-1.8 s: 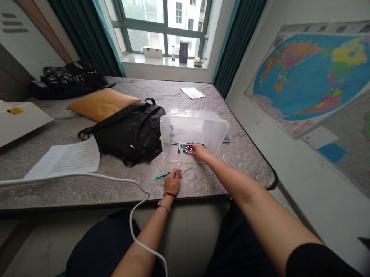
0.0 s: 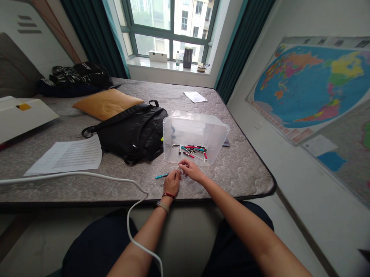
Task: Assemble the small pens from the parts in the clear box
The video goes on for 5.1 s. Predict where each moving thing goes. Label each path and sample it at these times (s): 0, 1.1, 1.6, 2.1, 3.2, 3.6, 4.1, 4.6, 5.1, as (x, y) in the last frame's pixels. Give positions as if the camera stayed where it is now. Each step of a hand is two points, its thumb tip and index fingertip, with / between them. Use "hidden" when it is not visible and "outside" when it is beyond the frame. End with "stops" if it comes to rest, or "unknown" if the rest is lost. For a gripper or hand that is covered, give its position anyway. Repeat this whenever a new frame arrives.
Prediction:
right hand: (179, 166)/(180, 166) (191, 151)/(189, 149) (191, 149)/(188, 149) (190, 149)/(189, 151) (196, 156)/(195, 153) (197, 153)/(195, 154) (200, 169)/(197, 169) stops

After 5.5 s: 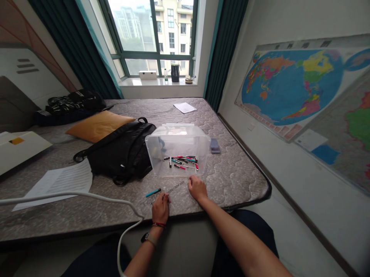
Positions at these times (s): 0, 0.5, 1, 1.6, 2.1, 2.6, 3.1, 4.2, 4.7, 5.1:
left hand: (166, 195)/(169, 201) (169, 196)/(170, 200) (169, 196)/(169, 197) (169, 196)/(169, 197) (170, 196)/(169, 196) (170, 196)/(169, 196) (170, 200)/(173, 195) stops
right hand: (190, 181)/(189, 181) (190, 181)/(189, 181) (182, 168)/(186, 161) (188, 164)/(186, 159) (187, 164)/(185, 163) (185, 165)/(185, 165) (185, 167)/(185, 168) (171, 199)/(173, 198) (172, 197)/(171, 196) (172, 195)/(169, 196)

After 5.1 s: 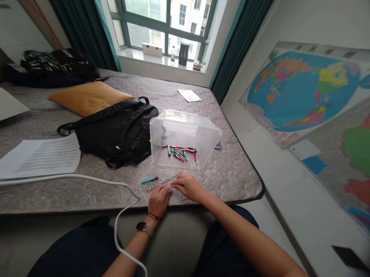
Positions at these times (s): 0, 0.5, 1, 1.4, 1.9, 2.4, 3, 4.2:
left hand: (171, 191)/(172, 187) (170, 191)/(171, 188) (171, 191)/(171, 185) (171, 191)/(171, 185) (170, 190)/(171, 184) (165, 183)/(168, 181) (174, 191)/(172, 194) (171, 197)/(174, 186)
right hand: (173, 186)/(170, 187) (171, 188)/(168, 189) (174, 185)/(172, 187) (174, 187)/(170, 190) (177, 188)/(174, 182) (178, 181)/(178, 181) (183, 183)/(180, 181) (174, 194)/(171, 193)

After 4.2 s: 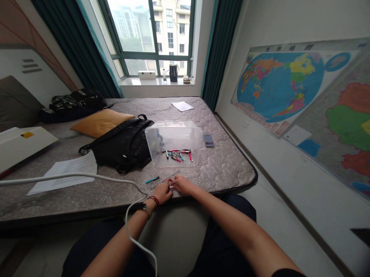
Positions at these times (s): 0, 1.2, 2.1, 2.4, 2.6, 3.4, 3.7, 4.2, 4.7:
right hand: (173, 188)/(170, 187) (174, 187)/(172, 187) (178, 184)/(178, 184) (176, 182)/(178, 186) stops

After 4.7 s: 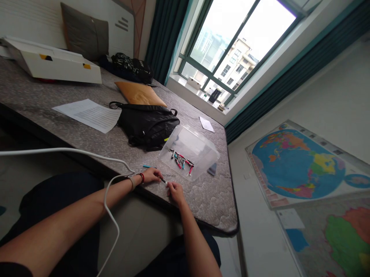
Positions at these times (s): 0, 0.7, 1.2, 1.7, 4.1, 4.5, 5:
right hand: (168, 182)/(166, 189) (166, 184)/(167, 185) (169, 186)/(171, 184) (170, 184)/(170, 184) (176, 180)/(175, 183) stops

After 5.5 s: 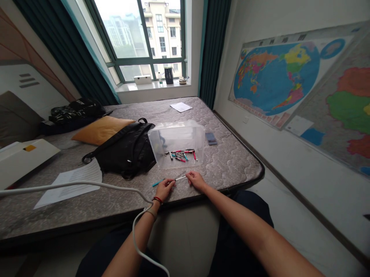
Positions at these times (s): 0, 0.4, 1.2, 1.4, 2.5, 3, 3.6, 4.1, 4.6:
left hand: (176, 181)/(175, 182) (176, 183)/(175, 181) (176, 183)/(176, 182) (176, 183)/(176, 182) (176, 183)/(175, 183) (174, 181)/(175, 184) (174, 181)/(175, 184) (173, 182)/(173, 181) (164, 178)/(166, 176)

